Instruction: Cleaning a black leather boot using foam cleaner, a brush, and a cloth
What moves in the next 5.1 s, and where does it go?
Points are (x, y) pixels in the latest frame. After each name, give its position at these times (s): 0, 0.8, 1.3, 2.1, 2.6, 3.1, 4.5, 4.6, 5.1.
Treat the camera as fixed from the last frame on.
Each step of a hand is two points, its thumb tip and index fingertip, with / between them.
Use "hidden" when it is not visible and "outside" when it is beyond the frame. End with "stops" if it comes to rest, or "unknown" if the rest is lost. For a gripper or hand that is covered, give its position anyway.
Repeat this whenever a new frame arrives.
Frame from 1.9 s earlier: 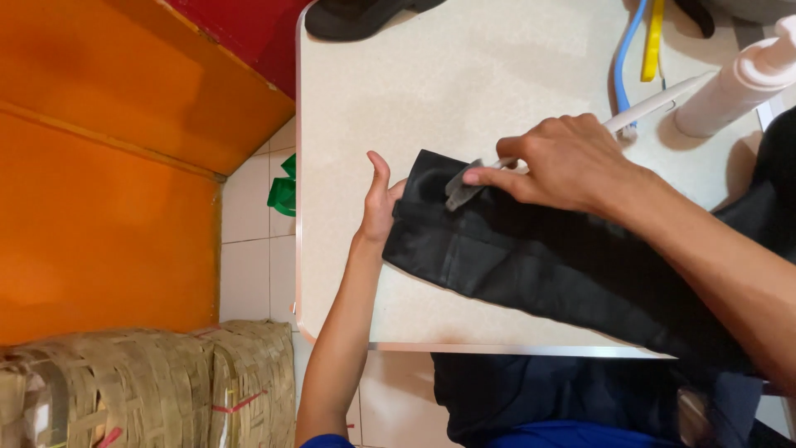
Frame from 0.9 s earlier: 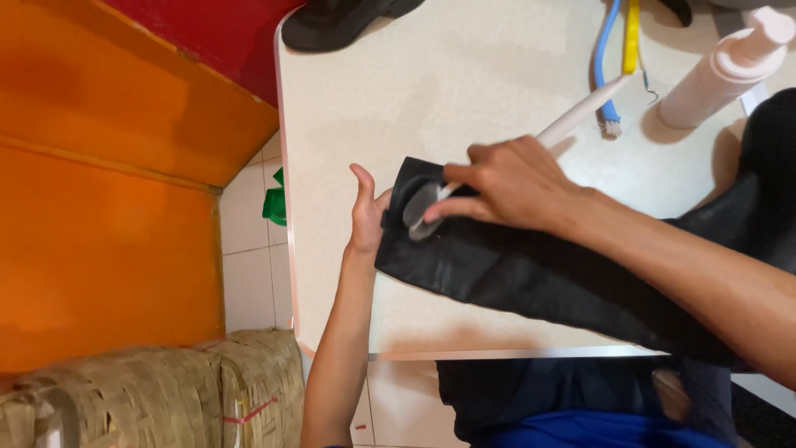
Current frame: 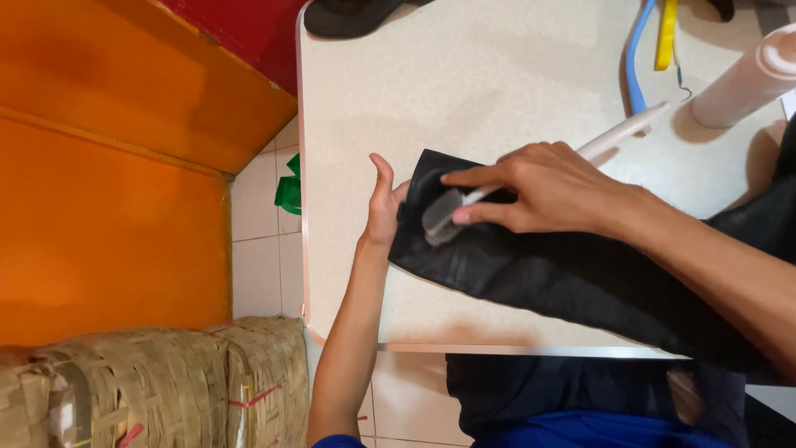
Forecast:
tall black leather boot: (597, 276) (595, 287) (604, 285) (607, 284) (613, 290) (609, 273) (631, 277) (622, 286) (620, 292)
white long-handled brush with gray head: (547, 164) (550, 161) (546, 166) (550, 167) (527, 182) (570, 131) (577, 158) (575, 160) (557, 192)
right hand: (458, 229)/(450, 191) (459, 214)/(445, 174) (462, 224)/(446, 184) (460, 221)/(449, 177) (442, 233)/(427, 188) (467, 203)/(456, 161) (482, 239)/(520, 215) (482, 236)/(521, 213) (485, 266)/(522, 239)

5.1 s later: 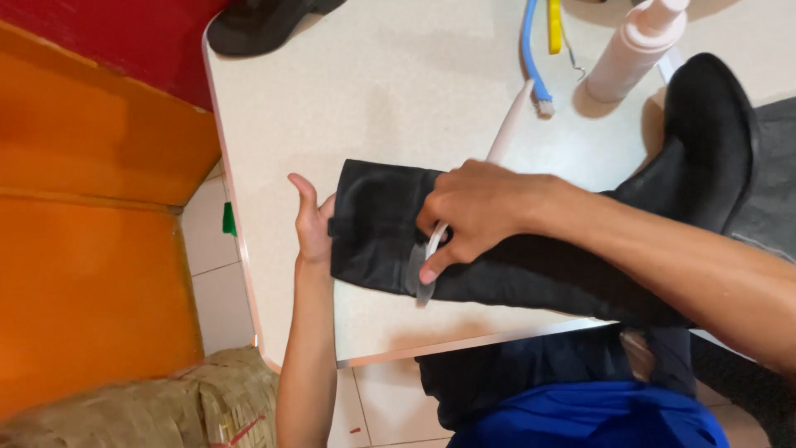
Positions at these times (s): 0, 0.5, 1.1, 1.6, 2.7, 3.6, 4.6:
tall black leather boot: (560, 271) (545, 265) (542, 276) (542, 283) (547, 278) (561, 255) (561, 255)
white long-handled brush with gray head: (475, 189) (499, 127) (450, 161) (436, 185) (432, 184) (483, 115) (492, 114)
left hand: (289, 181)/(367, 187) (293, 184)/(369, 188) (283, 191)/(359, 192) (284, 189)/(359, 195) (288, 186)/(361, 189) (571, 414)/(562, 409) (609, 294)/(600, 300)
right hand: (417, 272)/(452, 239) (391, 211)/(428, 170) (369, 246)/(390, 193) (366, 261)/(381, 209) (368, 266)/(386, 213) (383, 190)/(420, 140) (396, 198)/(431, 145)

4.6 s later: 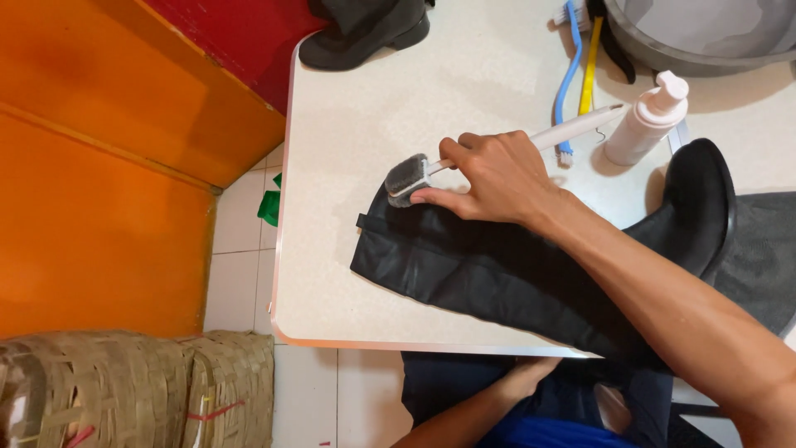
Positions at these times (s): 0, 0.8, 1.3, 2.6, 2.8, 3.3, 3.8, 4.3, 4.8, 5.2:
tall black leather boot: (547, 276) (547, 276) (551, 282) (551, 276) (542, 292) (541, 286) (541, 287) (546, 297) (556, 275) (555, 287)
white long-handled brush with gray head: (507, 149) (516, 147) (500, 173) (479, 161) (457, 192) (467, 185) (481, 178) (488, 215) (512, 192) (519, 201)
left hand: (595, 345)/(587, 351) (566, 416)/(556, 389) (380, 223)/(362, 211) (380, 197)/(385, 177) (380, 197)/(386, 176) (381, 194)/(389, 175) (389, 210)/(389, 179) (398, 234)/(392, 176) (391, 240)/(397, 196) (399, 233)/(398, 199)
right hand: (416, 200)/(454, 165) (421, 188)/(462, 159) (425, 209)/(451, 194) (423, 226)/(445, 210) (405, 251)/(421, 231) (410, 251)/(428, 228) (411, 239)/(433, 219) (423, 282)/(445, 263) (444, 258)/(466, 241) (447, 262)/(464, 239)

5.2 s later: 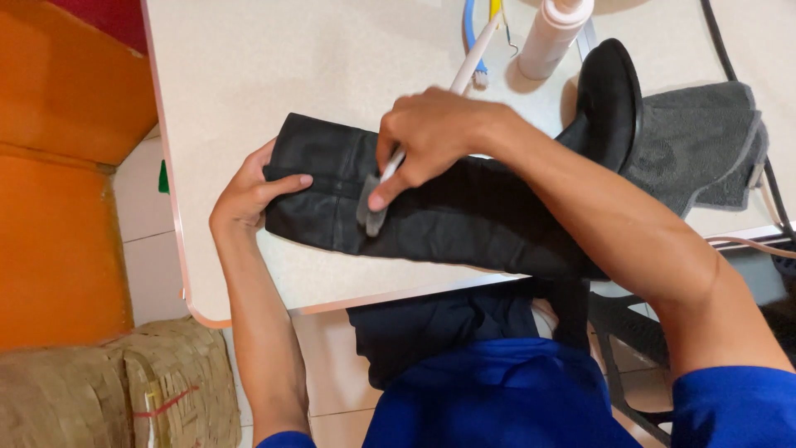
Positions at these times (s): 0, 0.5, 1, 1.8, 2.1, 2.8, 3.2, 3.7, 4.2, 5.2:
tall black leather boot: (485, 214) (472, 219) (472, 219) (472, 219) (449, 222) (368, 240) (337, 225) (176, 209) (272, 217) (374, 158)
white long-handled brush with gray head: (435, 122) (502, 89) outside outside (747, 15) outside stops
gray cloth: (699, 143) (699, 143) (699, 143) (699, 143) (699, 143) (699, 143) (699, 143) (699, 143) (699, 143) (678, 167)
left hand: (317, 183)/(310, 143) (357, 185)/(320, 147) (512, 283)/(506, 217) (519, 272)/(546, 218) (517, 262)/(542, 217) (360, 249)/(352, 213) (229, 282)/(201, 222) (9, 323)/outside (130, 216)/(80, 152) (294, 131)/(268, 121)
right hand: (370, 207)/(389, 179) (454, 98)/(448, 84) outside (734, 20)/outside (741, 51)/outside (681, 92)/(666, 54) (679, 98)/(671, 63) (598, 150)/(584, 114) (463, 256)/(441, 216) (610, 207)/(619, 110)

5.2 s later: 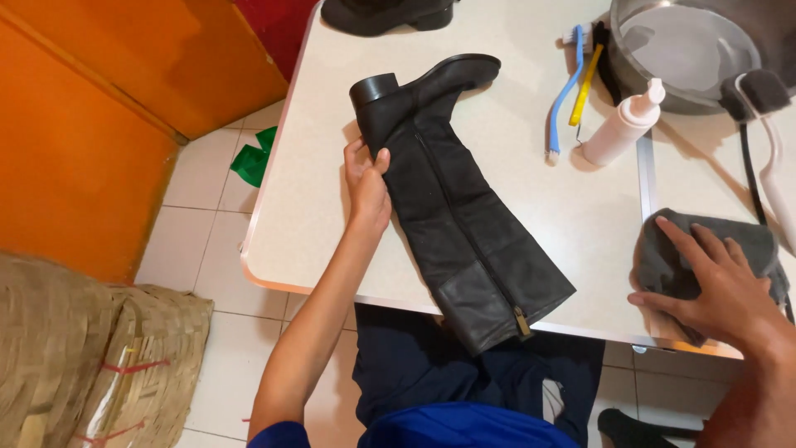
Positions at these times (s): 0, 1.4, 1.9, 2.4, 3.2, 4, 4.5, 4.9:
tall black leather boot: (445, 193) (446, 193) (444, 193) (450, 208) (452, 207) (448, 215) (447, 206) (452, 212)
gray cloth: (709, 271) (460, 218) (467, 211) (454, 148) (490, 172) (486, 208) (523, 302) (503, 261)
left hand: (387, 152)/(370, 138) (399, 160)/(375, 137) (401, 160)/(375, 138) (405, 154)/(377, 136) (424, 150)/(372, 137) (429, 158)/(378, 136) stops
right hand: (638, 297)/(662, 219) (493, 228)/(446, 197) (457, 250)/(424, 240) (477, 157)/(441, 138) (511, 179)/(470, 159) (511, 217)/(464, 200) (511, 336)/(480, 322) (486, 282)/(464, 272)

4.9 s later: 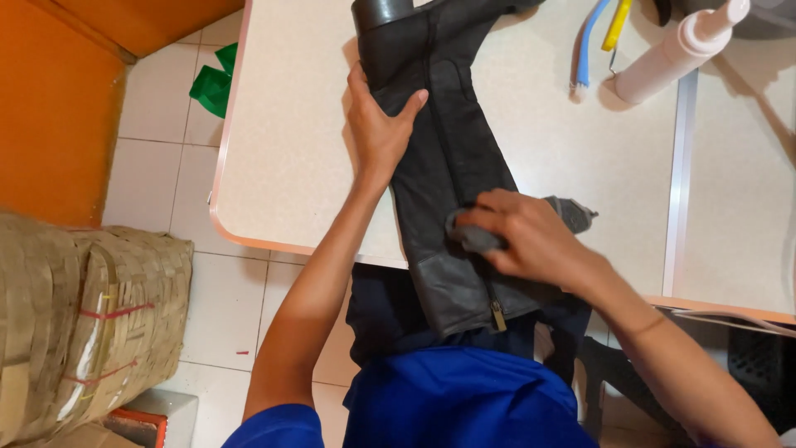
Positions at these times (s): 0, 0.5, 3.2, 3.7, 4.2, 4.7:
tall black leather boot: (450, 156) (449, 154) (452, 162) (453, 155) (449, 155) (471, 150)
gray cloth: (516, 227) (537, 257) (461, 23) (463, 61) (534, 149) (695, 198)
left hand: (422, 90)/(364, 57) (424, 89)/(367, 56) (412, 95)/(380, 37) (412, 97)/(378, 31) (410, 95)/(371, 29) (458, 206)/(447, 207)
right hand: (490, 243)/(464, 231) (504, 275)/(483, 257) (471, 38)/outside (458, 85)/(439, 56) (516, 155)/(511, 135) (575, 263)/(590, 243)

